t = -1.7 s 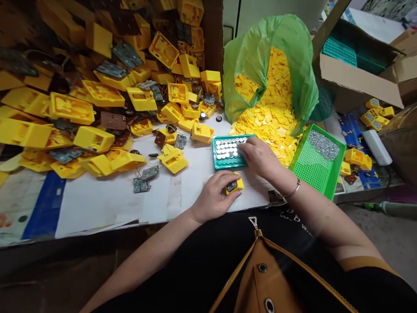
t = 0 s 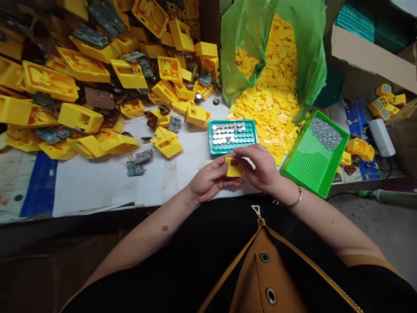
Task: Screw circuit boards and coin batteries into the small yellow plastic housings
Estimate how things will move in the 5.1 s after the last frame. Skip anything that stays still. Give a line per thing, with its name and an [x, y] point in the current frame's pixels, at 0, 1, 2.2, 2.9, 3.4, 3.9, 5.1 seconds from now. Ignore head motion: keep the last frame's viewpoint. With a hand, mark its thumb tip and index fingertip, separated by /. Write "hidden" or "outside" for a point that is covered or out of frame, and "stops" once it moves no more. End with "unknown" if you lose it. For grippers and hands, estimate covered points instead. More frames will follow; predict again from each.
small yellow plastic housing: [234, 167] [231, 166] [236, 168] [241, 171] stops
left hand: [230, 164]/[237, 156] [228, 163]/[235, 153] [237, 173]/[240, 156] [252, 170]/[247, 167] [248, 167]/[248, 167] [250, 169]/[247, 167] [250, 170]/[249, 167]
right hand: [239, 162]/[232, 155] [242, 168]/[234, 151] [237, 168]/[243, 165] [281, 138]/[279, 142] [256, 171]/[252, 171] [255, 170]/[251, 172] [257, 167]/[251, 168]

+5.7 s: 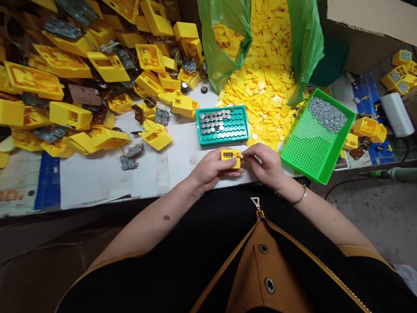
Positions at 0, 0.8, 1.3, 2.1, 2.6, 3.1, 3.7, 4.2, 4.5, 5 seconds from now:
small yellow plastic housing: [231, 158] [234, 159] [233, 159] [235, 160] [234, 159] [235, 162] [235, 163] [218, 152] [221, 156] [222, 156]
left hand: [242, 160]/[237, 156] [246, 163]/[239, 156] [245, 165]/[241, 156] [248, 164]/[242, 157] [245, 163]/[242, 157] [247, 165]/[244, 160] [248, 168]/[242, 160] [228, 161]/[223, 145] [225, 163]/[225, 145] [228, 164]/[230, 151]
right hand: [246, 156]/[241, 158] [247, 158]/[246, 159] [250, 156]/[248, 157] [249, 158]/[245, 159] [250, 158]/[246, 160] [249, 164]/[245, 168] [249, 161]/[246, 165] [250, 157]/[245, 158] [243, 159]/[241, 160] [243, 160]/[241, 161]

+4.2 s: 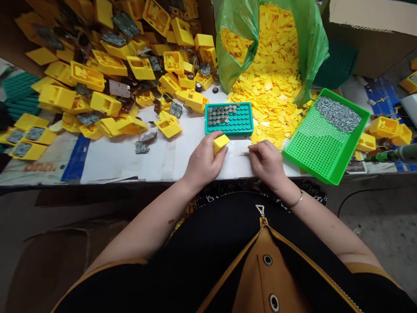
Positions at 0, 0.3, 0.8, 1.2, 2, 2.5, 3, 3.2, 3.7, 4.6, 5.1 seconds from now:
small yellow plastic housing: [221, 143] [224, 149] [225, 148] [218, 144] [210, 145] [210, 146] [211, 145] [218, 147] [229, 151] [222, 147] [230, 152]
silver coin battery: hidden hidden hidden hidden [230, 149] [240, 157] [240, 161] [240, 160] [232, 152] [227, 150] hidden
left hand: [230, 152]/[226, 138] [227, 155]/[229, 139] [230, 157]/[233, 144] [223, 151]/[222, 137] [198, 134]/[211, 133] [200, 136]/[211, 134] [205, 139]/[212, 135] [216, 148]/[217, 137] [230, 158]/[229, 142] [223, 155]/[220, 139] [231, 161]/[228, 145]
right hand: [252, 150]/[248, 152] [245, 153]/[244, 155] [245, 154]/[244, 156] [246, 153]/[246, 156] [235, 153]/[233, 155] [242, 156]/[240, 154] [241, 160]/[241, 159] [241, 160]/[242, 160] [230, 151]/[236, 154] [229, 149]/[232, 151] [233, 154]/[234, 156]

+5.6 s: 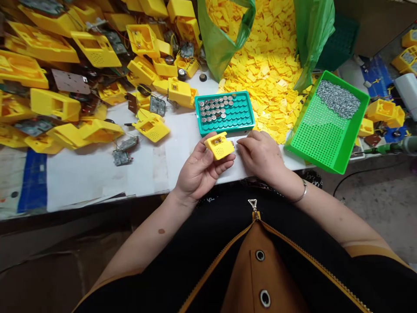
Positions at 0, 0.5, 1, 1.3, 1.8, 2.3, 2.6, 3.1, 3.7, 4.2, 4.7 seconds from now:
small yellow plastic housing: [220, 146] [221, 146] [222, 148] [223, 148] [225, 148] [229, 155] [227, 152] [198, 142] [204, 144] [230, 144] [230, 144]
silver coin battery: hidden hidden [219, 145] [219, 144] hidden hidden hidden [192, 140] [197, 141] hidden hidden
silver coin battery: hidden [242, 143] [242, 154] [244, 151] [239, 149] [222, 145] [212, 143] [195, 139] [201, 140] hidden hidden
silver coin battery: [225, 146] [225, 146] [225, 146] [225, 146] [225, 146] [225, 146] [225, 146] [225, 146] [229, 153] [236, 143] [235, 143]
left hand: [217, 149]/[215, 137] [220, 152]/[217, 136] [222, 154]/[218, 137] [223, 154]/[219, 136] [226, 155]/[220, 137] [226, 159]/[229, 142] [225, 155]/[227, 140] [193, 143]/[198, 130] [199, 144]/[202, 131] [234, 152]/[226, 134] [236, 153]/[227, 135]
right hand: [239, 144]/[239, 148] [242, 145]/[242, 147] [247, 157]/[245, 160] [247, 153]/[244, 151] [240, 150]/[240, 151] [227, 151]/[241, 144] [230, 164]/[227, 151] [232, 144]/[234, 149] [230, 150]/[232, 154] [238, 146]/[238, 147] [237, 145]/[238, 150]

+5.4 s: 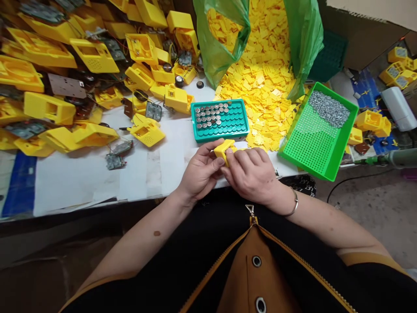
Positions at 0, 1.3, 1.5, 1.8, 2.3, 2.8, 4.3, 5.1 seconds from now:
small yellow plastic housing: [225, 150] [227, 156] [224, 154] [217, 156] [228, 159] [229, 160] [277, 171] [281, 161]
small flat yellow battery cover: hidden [247, 151] [247, 151] [241, 151] [242, 156] [240, 156] [283, 166] [285, 155]
electric screwdriver: [399, 159] [399, 159] [399, 159] [399, 159] [399, 159] [399, 159] outside outside
left hand: [227, 159]/[222, 142] [238, 152]/[235, 151] [235, 151]/[232, 149] [224, 153]/[227, 151] [230, 151]/[235, 151] [233, 152]/[238, 155] [288, 167]/[281, 169] [291, 156]/[285, 161]
right hand: [223, 168]/[223, 152] [250, 166]/[245, 156] [254, 161]/[250, 153] [246, 152]/[244, 154] [248, 159]/[239, 156] [249, 161]/[240, 156] outside [374, 96]/[371, 89]

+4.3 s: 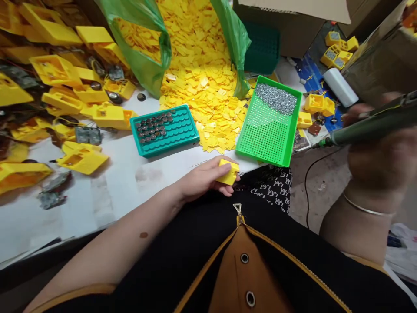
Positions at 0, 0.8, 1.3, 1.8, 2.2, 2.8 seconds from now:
small yellow plastic housing: [228, 172] [232, 161] [232, 160] [224, 161] stops
small flat yellow battery cover: [231, 167] [234, 155] [234, 154] [225, 155] stops
electric screwdriver: [371, 127] [315, 71] [320, 70] [272, 143] [286, 149] [282, 147]
left hand: [234, 167]/[236, 169] [237, 155]/[240, 160] [236, 155]/[239, 160] [224, 150]/[229, 154] [228, 149]/[230, 155] [229, 148]/[230, 156]
right hand: [390, 130]/[358, 118] [284, 87]/[283, 80] [276, 93]/[280, 84] [285, 154]/[281, 129] [254, 162]/[261, 136] [248, 162]/[257, 136]

